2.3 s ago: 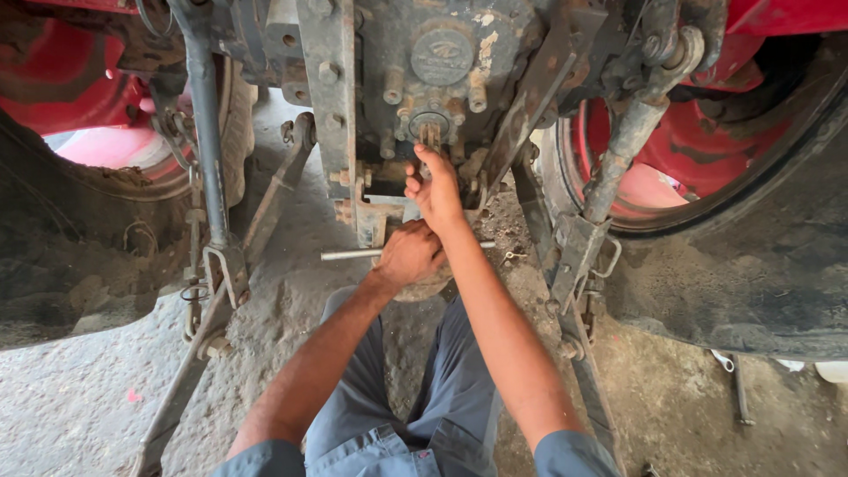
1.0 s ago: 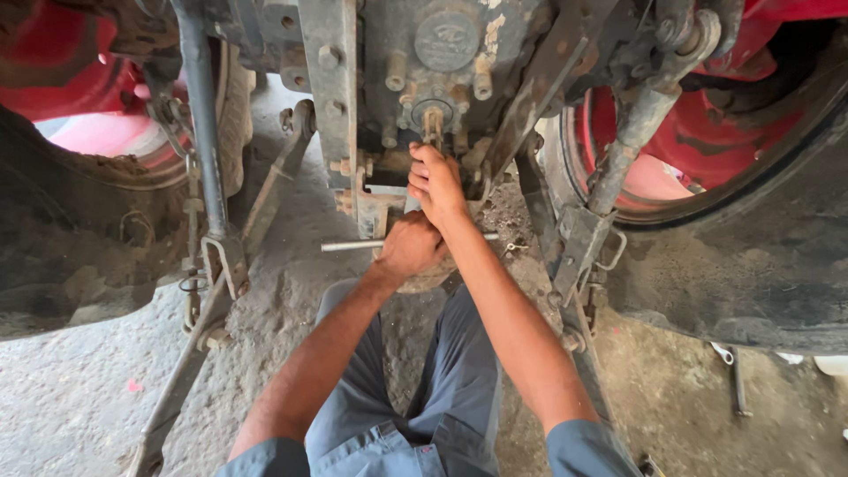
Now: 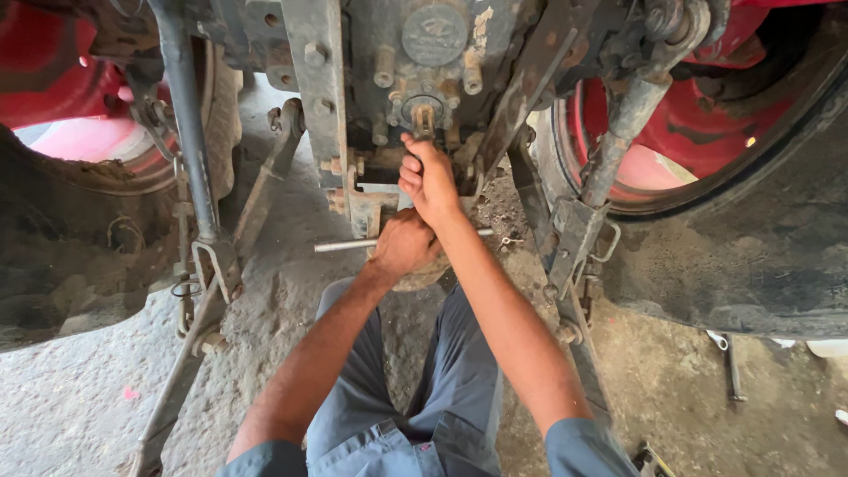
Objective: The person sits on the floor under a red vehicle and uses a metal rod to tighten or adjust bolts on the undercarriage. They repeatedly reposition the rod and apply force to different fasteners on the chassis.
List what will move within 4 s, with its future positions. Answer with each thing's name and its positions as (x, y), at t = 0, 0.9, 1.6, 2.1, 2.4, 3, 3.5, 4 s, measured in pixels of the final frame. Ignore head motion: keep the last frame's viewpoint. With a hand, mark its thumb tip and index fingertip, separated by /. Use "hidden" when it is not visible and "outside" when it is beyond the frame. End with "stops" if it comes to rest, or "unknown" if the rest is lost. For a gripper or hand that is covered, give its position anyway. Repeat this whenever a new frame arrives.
left hand: (441, 238)/(431, 230) (443, 228)/(440, 219) (440, 231)/(432, 228) (433, 239)/(430, 233) (436, 241)/(430, 234) (436, 244)/(433, 242) (417, 207)/(417, 206) (426, 127)/(425, 141)
right hand: (412, 142)/(402, 137) (403, 156)/(444, 128) (440, 184)/(438, 176) (437, 187)/(438, 181) (434, 190)/(435, 183) (435, 188)/(436, 182) (433, 186)/(435, 182) (435, 181)/(437, 169)

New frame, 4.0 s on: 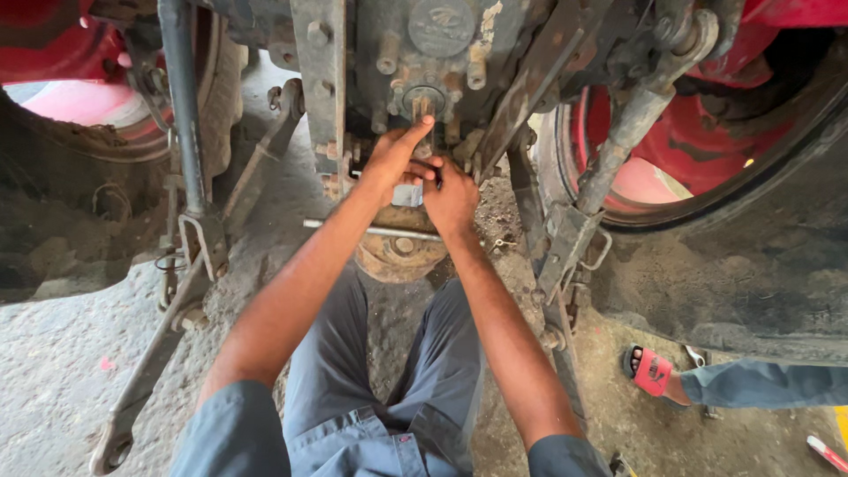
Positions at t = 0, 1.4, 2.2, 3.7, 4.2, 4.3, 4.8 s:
left hand: (426, 117)/(424, 132) (400, 106)/(441, 125) (401, 119)/(410, 131) (413, 105)/(398, 113) (405, 107)/(397, 117) (400, 111)/(397, 115) (421, 171)/(421, 163)
right hand: (431, 173)/(434, 162) (428, 167)/(431, 157) (430, 164)/(431, 160) (429, 164)/(429, 157) (427, 163)/(428, 159) (427, 162)/(429, 158) (433, 156)/(437, 155)

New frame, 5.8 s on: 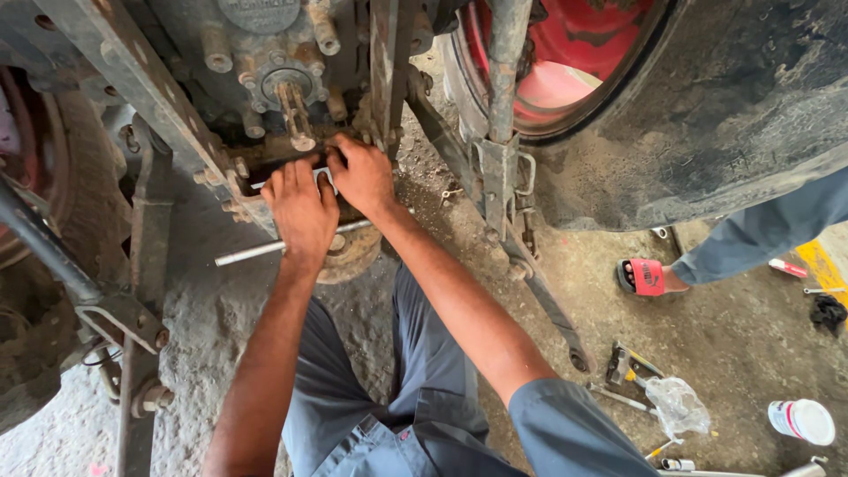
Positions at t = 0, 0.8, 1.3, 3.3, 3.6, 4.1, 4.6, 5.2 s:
long silver metal rod: (315, 236) (315, 236) (315, 236) (415, 219) (411, 208) (410, 204) (412, 207) hidden
right hand: (331, 152)/(331, 144) (328, 149)/(328, 145) (354, 218)/(347, 204) (428, 253)/(425, 268) (419, 234)/(416, 249) (409, 210)/(416, 229) (422, 206)/(415, 228) (386, 227)/(375, 219)

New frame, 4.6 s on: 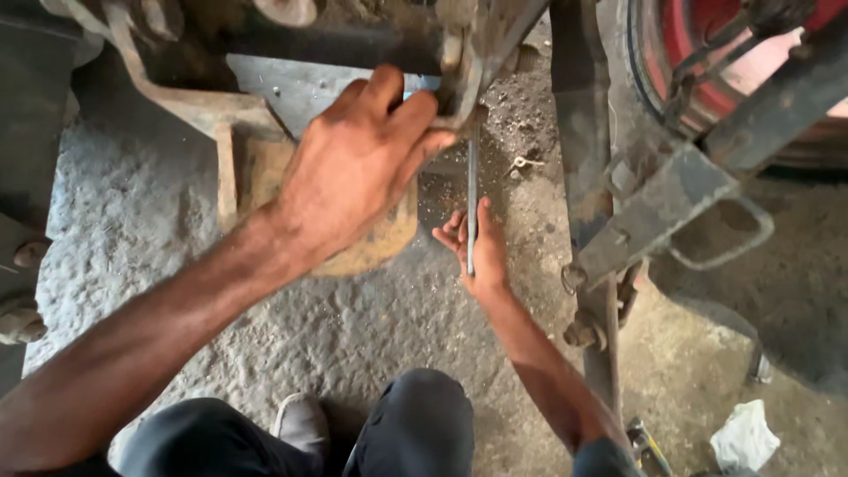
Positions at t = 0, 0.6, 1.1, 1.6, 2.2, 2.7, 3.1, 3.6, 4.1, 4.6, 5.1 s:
long silver metal rod: (473, 196) hidden hidden hidden hidden (463, 212) (467, 202) (479, 191) (471, 187) (457, 179) (460, 178)
left hand: (449, 142)/(420, 119) (452, 140)/(422, 120) (440, 146)/(407, 119) (451, 143)/(422, 118) (442, 151)/(413, 122) (450, 169)/(407, 137) (442, 158)/(401, 144) (458, 178)/(433, 140) (460, 178)/(445, 136) stops
right hand: (488, 201)/(465, 229) (425, 212)/(415, 191) (395, 197)/(388, 173) (381, 196)/(374, 175) (376, 195)/(380, 174) (430, 222)/(426, 232) (444, 189)/(436, 199) (444, 190)/(430, 198) (437, 185)/(418, 186) (432, 176)/(413, 178) (430, 179)/(413, 179)

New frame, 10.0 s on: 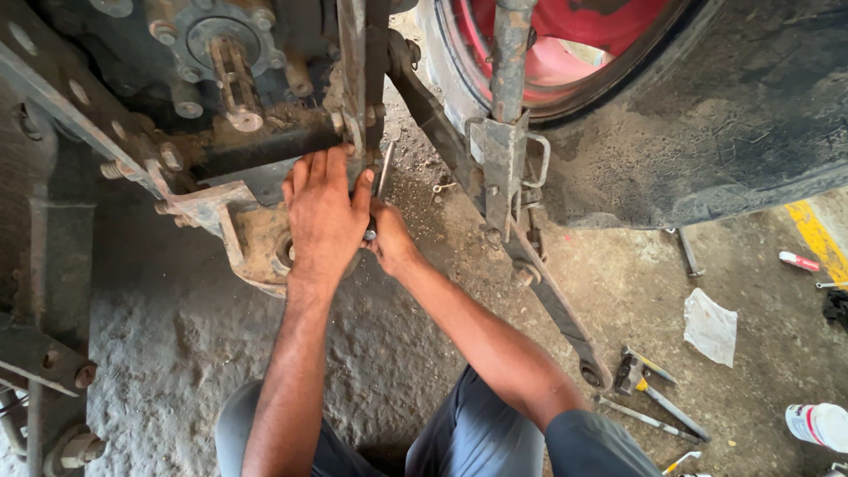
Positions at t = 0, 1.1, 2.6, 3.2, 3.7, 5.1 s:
long silver metal rod: (382, 187) (388, 164) (386, 175) (393, 159) (373, 128) (338, 142)
right hand: (367, 199)/(349, 209) (366, 196)/(355, 202) (368, 211)/(367, 212) (381, 195)/(378, 205) (365, 214)/(367, 198) (362, 204)/(363, 186)

